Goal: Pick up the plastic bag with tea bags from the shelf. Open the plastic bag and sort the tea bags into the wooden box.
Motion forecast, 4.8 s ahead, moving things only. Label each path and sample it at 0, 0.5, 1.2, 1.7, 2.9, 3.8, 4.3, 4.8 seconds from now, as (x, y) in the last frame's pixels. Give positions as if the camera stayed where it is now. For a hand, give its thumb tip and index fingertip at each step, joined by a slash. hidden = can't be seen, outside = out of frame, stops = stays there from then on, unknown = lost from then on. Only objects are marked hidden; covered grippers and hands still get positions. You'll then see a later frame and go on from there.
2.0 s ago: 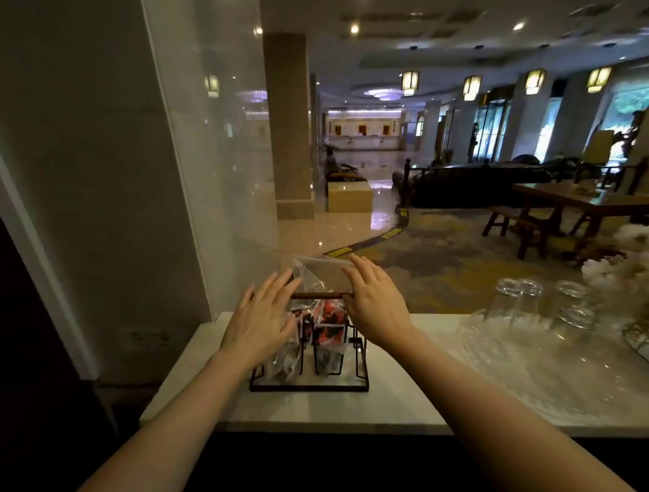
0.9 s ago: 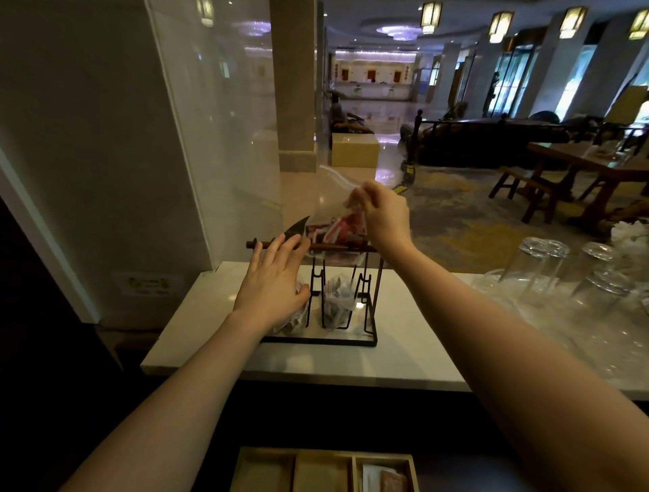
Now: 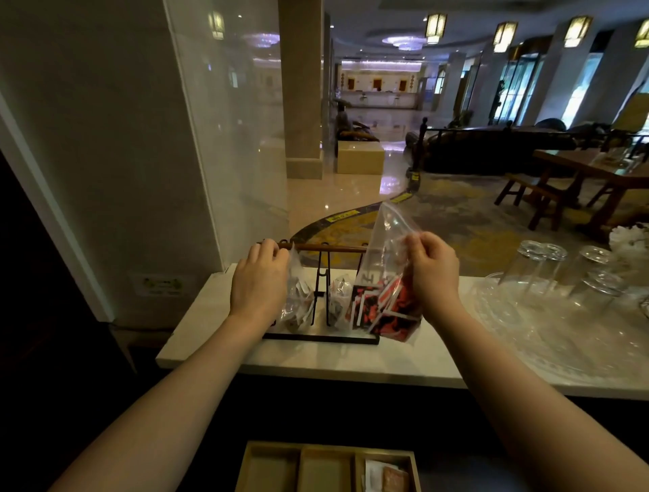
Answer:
clear plastic bag for red tea bags: (385, 284) (339, 323) (287, 396) (309, 394) outside outside outside outside
clear plastic bag for white and orange tea bags: (295, 296) (296, 312) (259, 414) (284, 422) outside outside stops
clear plastic bag for grey-green tea bags: (340, 301) (339, 301) (339, 300) (347, 291) outside outside outside outside
left hand: (282, 265)/(283, 257) (330, 225)/(341, 222) (292, 341)/(302, 347) (294, 341)/(307, 357) outside outside outside outside
right hand: (410, 233)/(396, 245) (339, 285)/(335, 287) (335, 325)/(329, 317) (361, 270)/(345, 249) outside/(364, 475) outside outside outside

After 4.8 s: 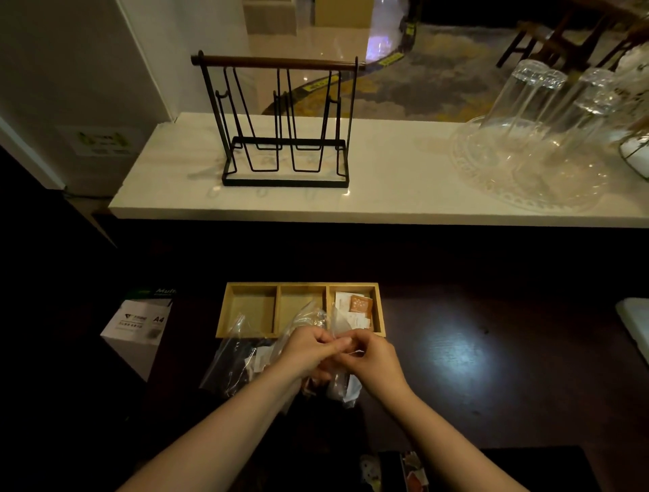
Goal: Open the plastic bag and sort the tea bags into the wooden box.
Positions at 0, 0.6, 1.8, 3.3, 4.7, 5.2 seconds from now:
clear plastic bag for grey-green tea bags: (344, 367) (344, 372) (350, 366) (267, 282) (228, 292) (220, 271)
left hand: (350, 340)/(340, 349) (340, 340)/(338, 350) (315, 338)/(311, 349) (230, 285)/(244, 288) (186, 260)/(182, 268) (177, 243)/(171, 252)
right hand: (333, 353)/(335, 343) (336, 362)/(335, 342) (383, 340)/(383, 342) (298, 245)/(296, 239) (274, 308)/(268, 295) (275, 289)/(268, 282)

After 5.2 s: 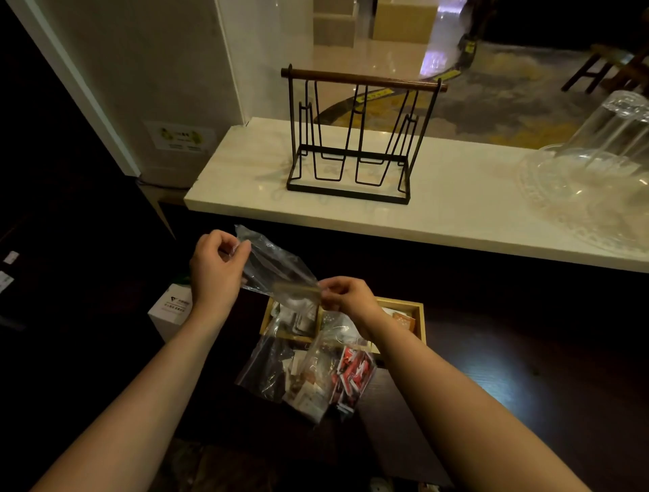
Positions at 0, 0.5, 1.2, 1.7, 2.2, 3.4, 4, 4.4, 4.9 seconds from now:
clear plastic bag for grey-green tea bags: (277, 272) (353, 287) (439, 321) (444, 322) stops
grey-green tea bag: hidden hidden (333, 324) hidden hidden (340, 327) (334, 318) (327, 317) (317, 317)
white tea bag: hidden hidden (355, 327) (356, 325) (358, 327) (309, 311) (301, 308) stops
left hand: (245, 240)/(239, 248) (313, 300)/(311, 299) (365, 370)/(367, 346) (356, 328)/(357, 322) (354, 336)/(359, 316) (296, 319)/(305, 306) (300, 314)/(298, 288) (296, 342)/(314, 312) (315, 328)/(316, 326)
right hand: (325, 295)/(318, 288) (405, 294)/(404, 295) (460, 344)/(468, 352) (459, 331)/(475, 331) (394, 327)/(395, 321) (352, 326)/(354, 315) (337, 316)/(344, 310) (316, 313)/(312, 307) (333, 358)/(328, 352)

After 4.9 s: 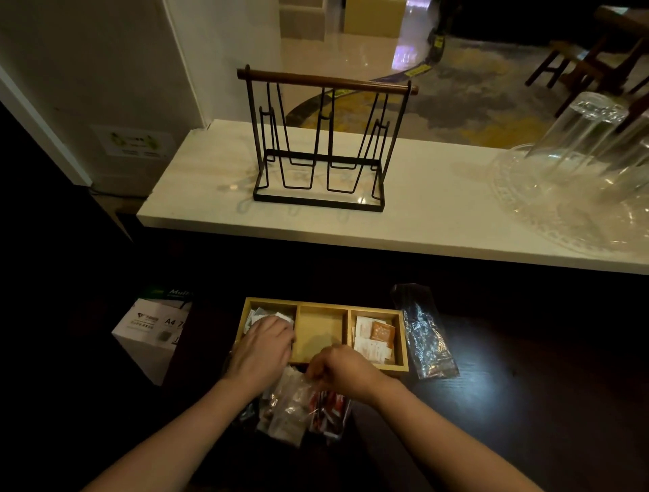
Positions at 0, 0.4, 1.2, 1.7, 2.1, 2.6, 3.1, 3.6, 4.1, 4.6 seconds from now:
clear plastic bag for red tea bags: (322, 406) (330, 408) (344, 419) (349, 430) (352, 424) (360, 428) (352, 434) (311, 360) (289, 346) (300, 336)
left hand: (291, 347)/(293, 344) (311, 386)/(312, 395) (332, 372)/(328, 381) (333, 377)/(329, 389) (334, 372)/(340, 388) (324, 378)/(316, 395) (321, 360)/(328, 376) (271, 332)/(288, 340) (235, 304)/(233, 327) (262, 289)/(259, 309)
right hand: (311, 379)/(306, 372) (335, 369)/(331, 369) (331, 393)/(330, 387) (325, 401)/(328, 388) (337, 389)/(333, 383) (392, 373)/(391, 373) (333, 370)/(325, 351) (344, 305)/(338, 283) (333, 319)/(333, 315) (344, 325)/(340, 321)

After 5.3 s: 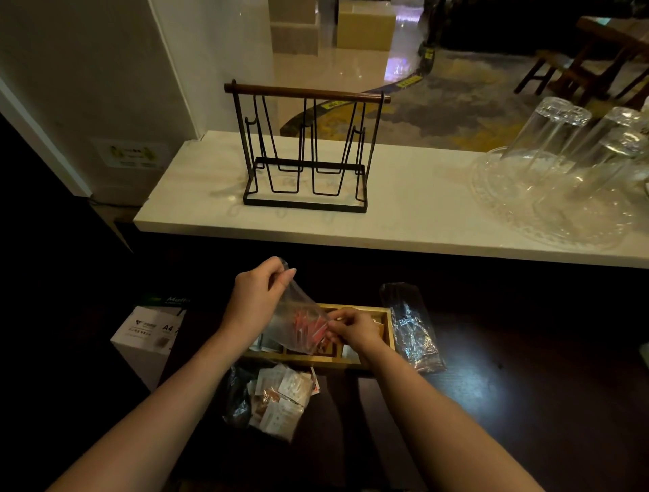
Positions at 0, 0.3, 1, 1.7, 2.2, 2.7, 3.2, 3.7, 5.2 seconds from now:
clear plastic bag for red tea bags: (299, 318) (290, 313) (275, 311) (292, 315) (293, 309) (373, 301) (415, 325) (412, 321) (424, 335)
clear plastic bag for white and orange tea bags: (270, 399) (270, 399) (270, 399) (270, 399) (270, 399) (270, 399) (269, 399) (270, 404) (310, 403)
left hand: (290, 269)/(281, 286) (276, 264)/(264, 285) (241, 275)/(230, 298) (275, 270)/(265, 292) (269, 267)/(260, 290) (242, 331)/(236, 335) (233, 366)/(222, 366) (250, 378)/(248, 385) (315, 360)/(306, 375)
right hand: (332, 323)/(328, 320) (333, 316)/(328, 314) (333, 314)/(328, 312) (336, 323)/(331, 321) (341, 319)/(336, 317) (435, 309)/(431, 306) (431, 354)/(424, 342) (414, 344)/(415, 328) (311, 369)/(310, 371)

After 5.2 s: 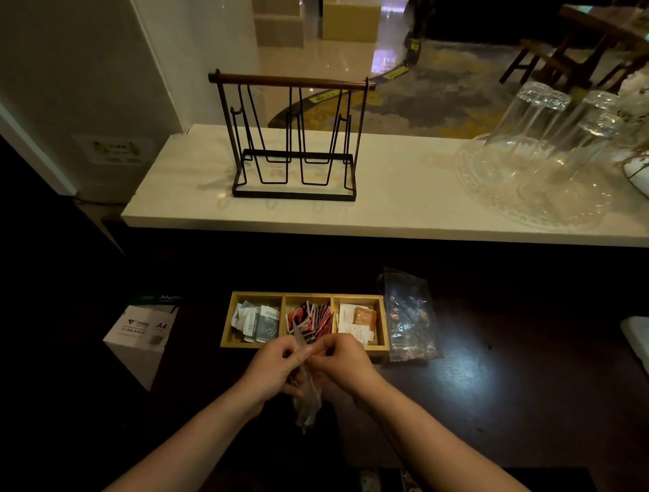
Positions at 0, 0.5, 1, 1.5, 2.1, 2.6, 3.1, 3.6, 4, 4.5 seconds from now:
clear plastic bag for white and orange tea bags: (305, 385) (311, 382) (317, 387) (312, 369) (300, 307) (320, 307) (335, 308) (349, 303) (357, 299) (360, 301)
left hand: (310, 346)/(301, 361) (306, 354)/(298, 363) (307, 343)/(307, 351) (279, 338)/(286, 355) (256, 287)/(255, 309) (281, 282)/(277, 297) (310, 272)/(304, 288) (327, 264)/(317, 280) (341, 257)/(331, 273) (345, 263)/(335, 275)
right hand: (305, 355)/(305, 357) (321, 360)/(321, 357) (309, 357)/(302, 330) (301, 331)/(301, 332) (353, 282)/(351, 280) (369, 307)/(367, 305) (378, 316)/(375, 313) (378, 319)/(373, 314) (376, 312)/(369, 306) (379, 320)/(372, 312)

